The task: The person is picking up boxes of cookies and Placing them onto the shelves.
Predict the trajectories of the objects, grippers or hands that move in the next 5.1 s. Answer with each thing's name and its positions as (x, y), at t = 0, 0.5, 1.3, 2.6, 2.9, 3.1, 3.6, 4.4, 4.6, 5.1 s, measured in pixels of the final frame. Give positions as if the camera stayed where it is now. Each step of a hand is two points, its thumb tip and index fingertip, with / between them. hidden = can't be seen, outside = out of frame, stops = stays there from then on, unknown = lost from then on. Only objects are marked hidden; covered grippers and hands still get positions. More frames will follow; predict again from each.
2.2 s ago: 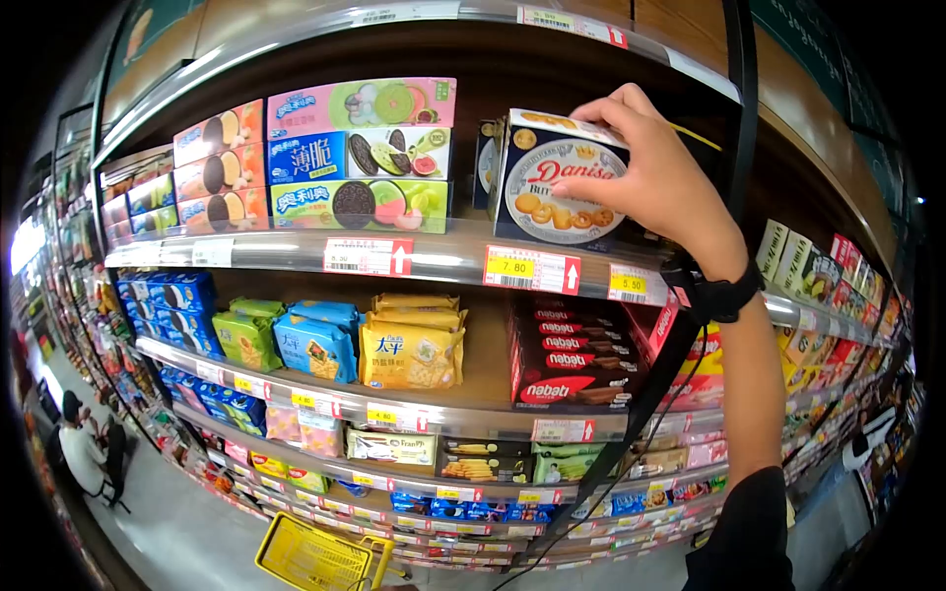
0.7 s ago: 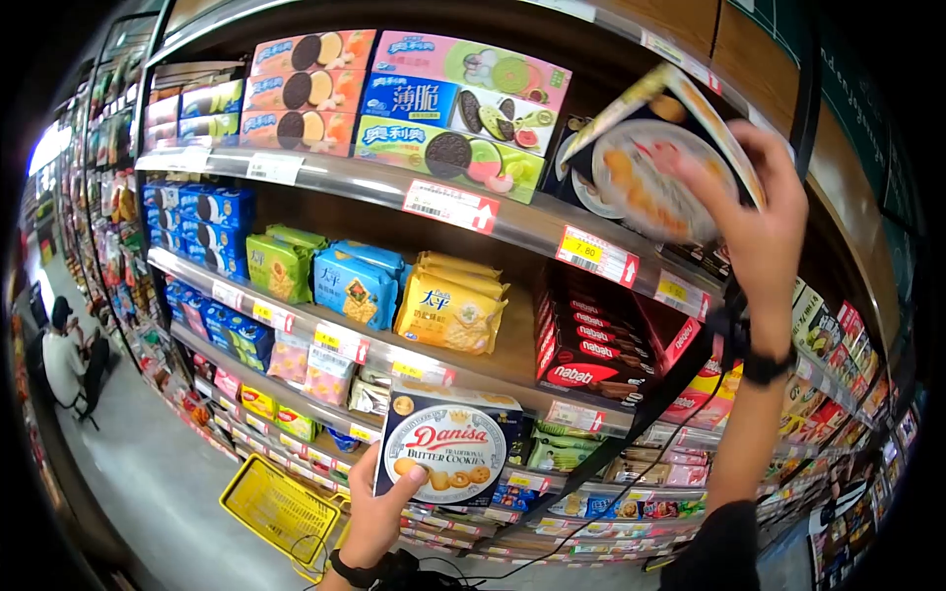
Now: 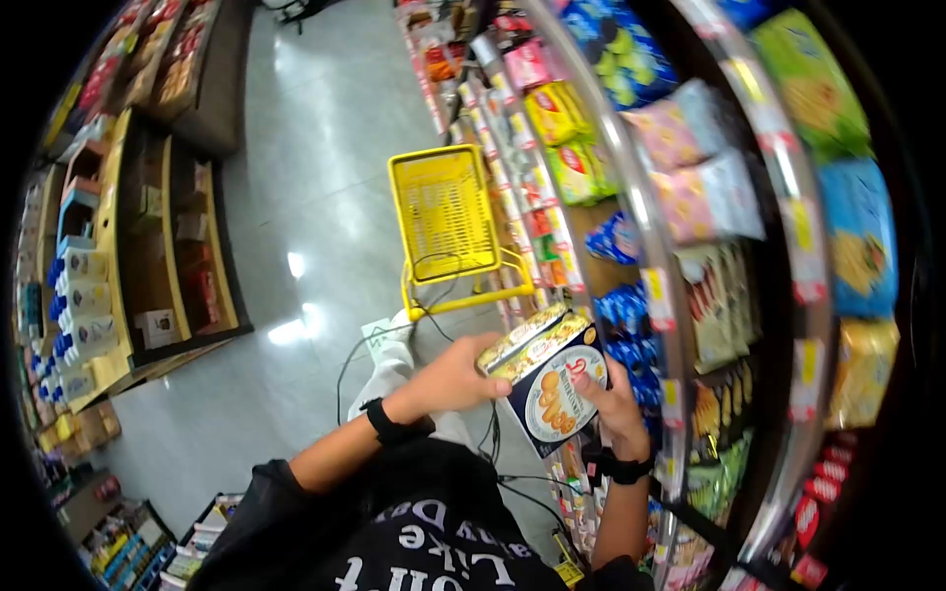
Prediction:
Danisa butter cookies box: (520, 341) (476, 227) hidden hidden hidden hidden hidden hidden hidden hidden
Danisa butter cookies box: (559, 392) (504, 230) (440, 244) (477, 372) stops
yellow wheeled shopping basket: (445, 214) (445, 214) (444, 210) (485, 286) (528, 360) (514, 420) stops
left hand: (511, 382)/(509, 349) (461, 283)/(437, 258) (444, 319)/(461, 299) (446, 388)/(452, 366) (485, 376)/(497, 353) (560, 437)/(583, 395) outside unknown
right hand: (569, 373)/(565, 347) (509, 211)/(500, 226) (445, 232)/(456, 240) (497, 406)/(513, 389) (536, 428)/(546, 407) (688, 567)/(702, 533) unknown

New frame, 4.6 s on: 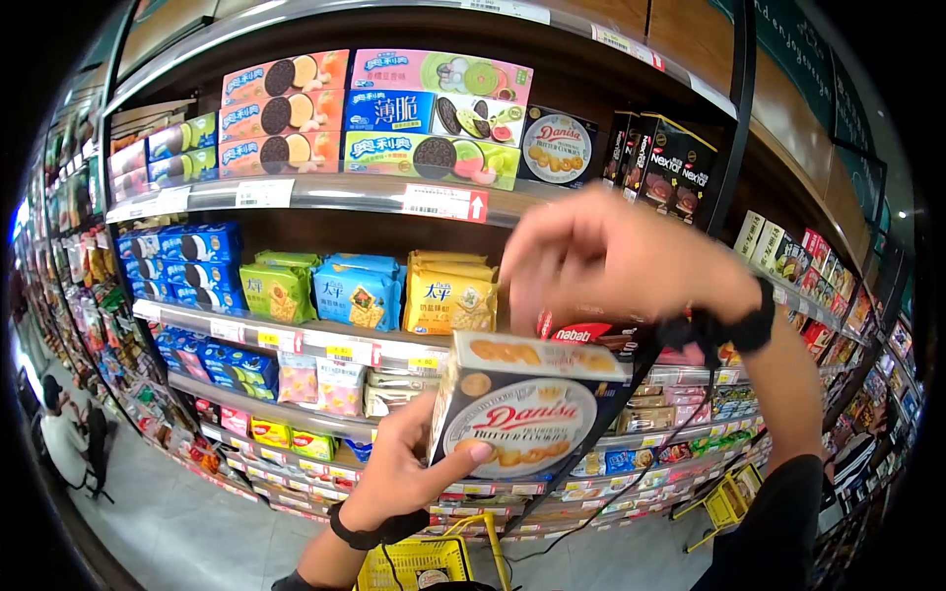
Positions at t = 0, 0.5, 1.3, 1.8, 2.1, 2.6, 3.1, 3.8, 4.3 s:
Danisa butter cookies box: (528, 417) (429, 440) (421, 444) (420, 444) (438, 438) (452, 432) (411, 455) (371, 460) (370, 465)
Danisa butter cookies box: (559, 148) (559, 148) (564, 148) (570, 156) (626, 147) (524, 471) (476, 505) (420, 508) (417, 508)
Danisa butter cookies box: hidden hidden hidden hidden (545, 164) (545, 164) (545, 164) (522, 158) (563, 176)
left hand: (484, 451)/(474, 399) (397, 468)/(387, 426) (383, 468)/(377, 439) (392, 466)/(387, 439) (411, 452)/(411, 430) (495, 500)/(470, 430) (437, 526)/(398, 472) (394, 533)/(359, 491) (393, 532)/(356, 490)
right hand: (542, 170)/(542, 179) (489, 101)/(514, 90) (572, 62)/(553, 80) (572, 161)/(582, 126) (626, 164)/(658, 138) (534, 464)/(534, 400) (544, 148)/(536, 138) (540, 170)/(534, 163) (529, 157)/(546, 155)

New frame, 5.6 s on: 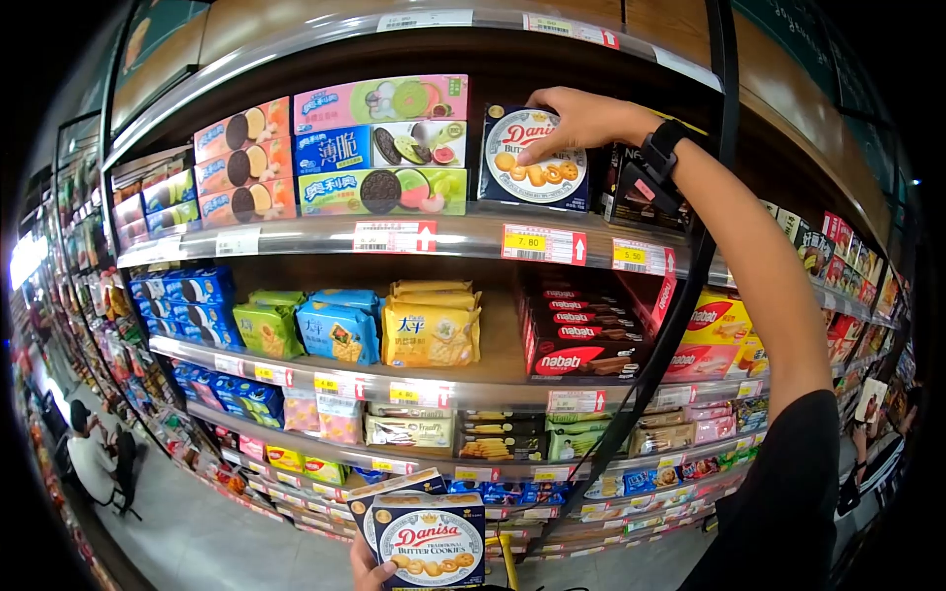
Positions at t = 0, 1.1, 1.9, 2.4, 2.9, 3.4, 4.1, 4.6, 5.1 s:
Danisa butter cookies box: (378, 498) (372, 496) (362, 497) (365, 496) (367, 488) (408, 431) (401, 463) (393, 473) (390, 476)
Danisa butter cookies box: (430, 545) (419, 542) (415, 536) (417, 536) (421, 496) (502, 404) (521, 153) stops
Danisa butter cookies box: (535, 157) (532, 161) (521, 155) (518, 156) (461, 200) (461, 200) hidden hidden hidden
left hand: (390, 560)/(372, 513) (378, 558)/(364, 515) (380, 555)/(363, 514) (383, 558)/(370, 519) (395, 500)/(374, 457) (414, 468)/(406, 432) (370, 491)/(369, 462) (357, 501)/(360, 471) (369, 503)/(361, 479)
right hand: (525, 158)/(539, 117) (542, 163)/(521, 112) (513, 147)/(488, 110) (506, 142)/(493, 110) (483, 298)/(494, 260) (552, 362)/(546, 293) (533, 134)/(564, 101) (544, 174)/(539, 114) (546, 177)/(538, 122)

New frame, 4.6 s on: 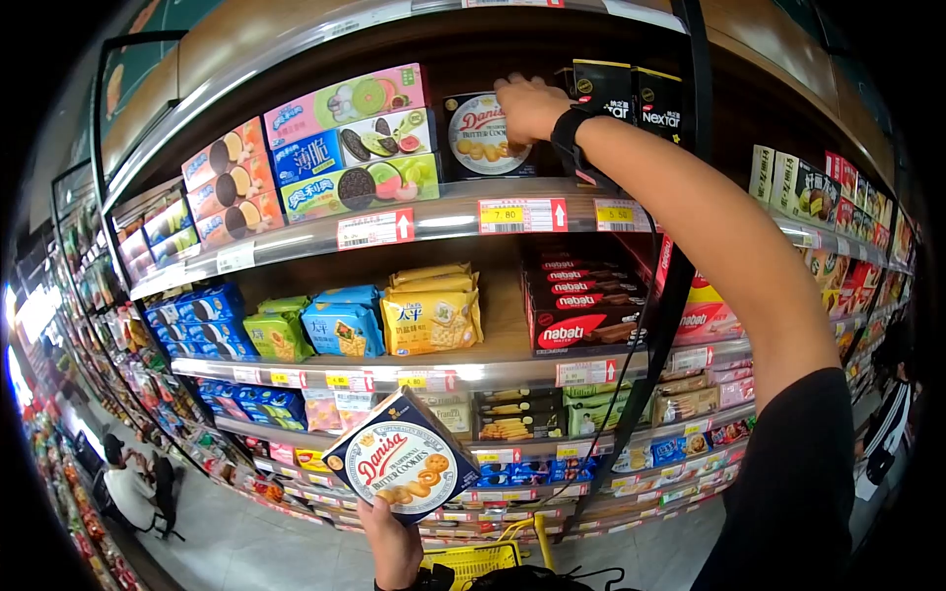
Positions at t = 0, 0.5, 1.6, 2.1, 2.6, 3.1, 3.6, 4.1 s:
Danisa butter cookies box: (402, 461) (400, 465) (474, 310) (509, 109) (499, 133) stops
Danisa butter cookies box: (489, 134) (492, 134) (459, 139) (459, 139) hidden hidden hidden hidden
left hand: (367, 491)/(372, 463) (378, 492)/(373, 470) (468, 318)/(434, 270) (479, 206)/(418, 138) (478, 206)/(424, 143) stops
right hand: (519, 147)/(506, 89) (523, 149)/(507, 97) (504, 271)/(487, 232) (507, 87)/(516, 74) (522, 145)/(503, 83) (518, 152)/(489, 89) stops

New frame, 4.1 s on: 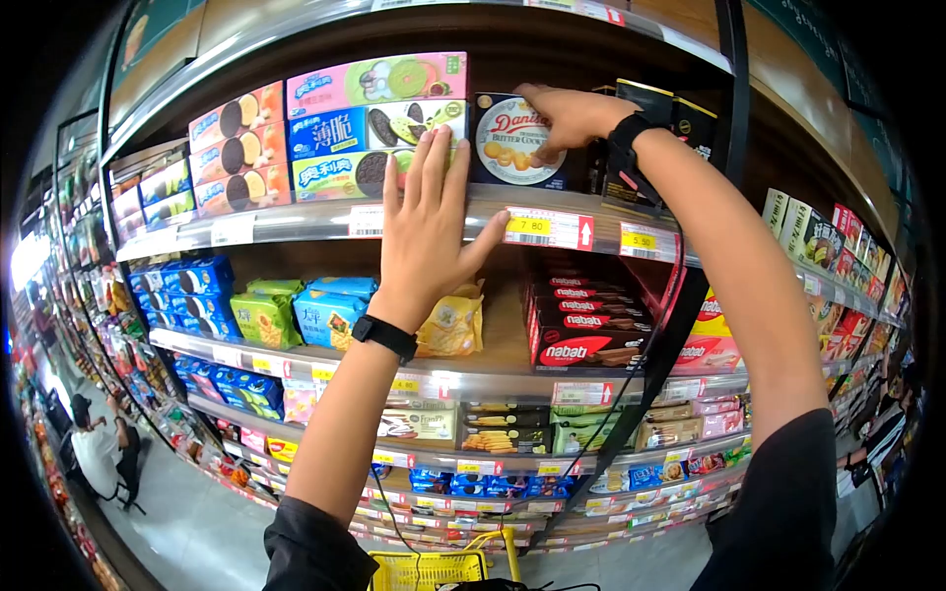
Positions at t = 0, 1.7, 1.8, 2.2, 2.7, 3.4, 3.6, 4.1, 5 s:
Danisa butter cookies box: hidden hidden hidden hidden outside (396, 567) (392, 551) (466, 461) (489, 55)
Danisa butter cookies box: hidden outside outside outside outside (404, 573) (399, 564) (479, 498) (559, 109)
Danisa butter cookies box: (520, 140) hidden hidden hidden hidden hidden hidden (508, 169) hidden
left hand: (499, 211)/(460, 138) outside outside outside outside outside (409, 580)/(374, 544) (481, 532)/(421, 478) (531, 129)/(476, 86)
right hand: (537, 158)/(515, 92) (460, 391)/(438, 376) (395, 452)/(395, 449) (440, 577)/(443, 571) outside/(444, 582) (417, 575)/(408, 552) (420, 570)/(403, 535) (511, 524)/(537, 438) (564, 129)/(566, 118)

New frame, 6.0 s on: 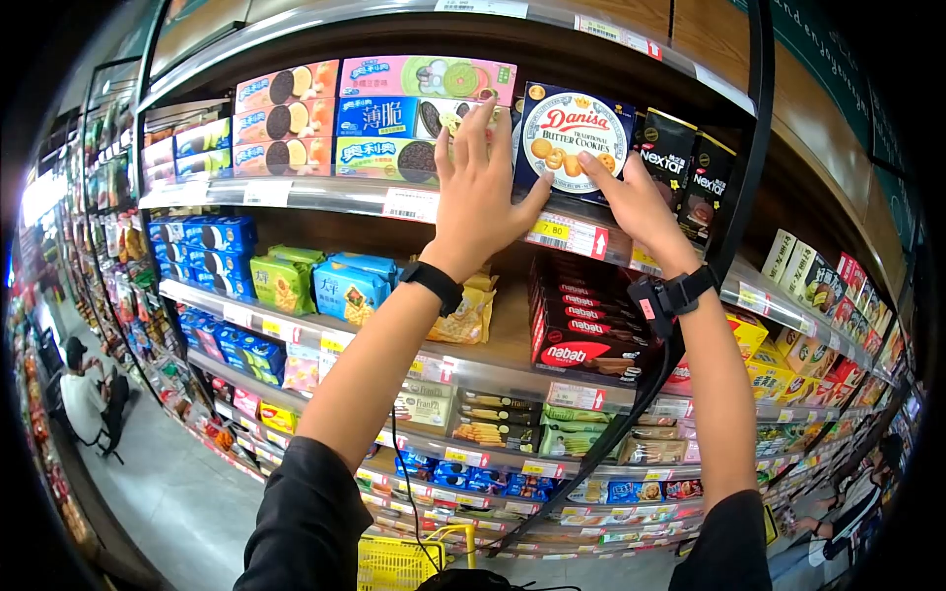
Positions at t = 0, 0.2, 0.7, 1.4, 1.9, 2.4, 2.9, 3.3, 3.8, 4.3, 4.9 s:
Danisa butter cookies box: (573, 142) (567, 150) (569, 155) (544, 140) (515, 135) (508, 133) (511, 135) (511, 132) (517, 132) (526, 131) (507, 132)
left hand: (545, 174)/(504, 109) (547, 174)/(499, 106) (540, 176)/(500, 104) (563, 208)/(580, 154) (565, 231)/(566, 170) (563, 231)/(565, 167) (565, 230)/(564, 157) stops
right hand: (582, 150)/(602, 162) (575, 154)/(608, 170) (564, 165)/(588, 157) (532, 69)/(546, 69) (507, 95)/(529, 115) (507, 101)/(535, 120) (497, 95)/(538, 115) (507, 94)/(525, 113) (505, 92)/(538, 102) (498, 91)/(542, 100) (505, 92)/(524, 102)

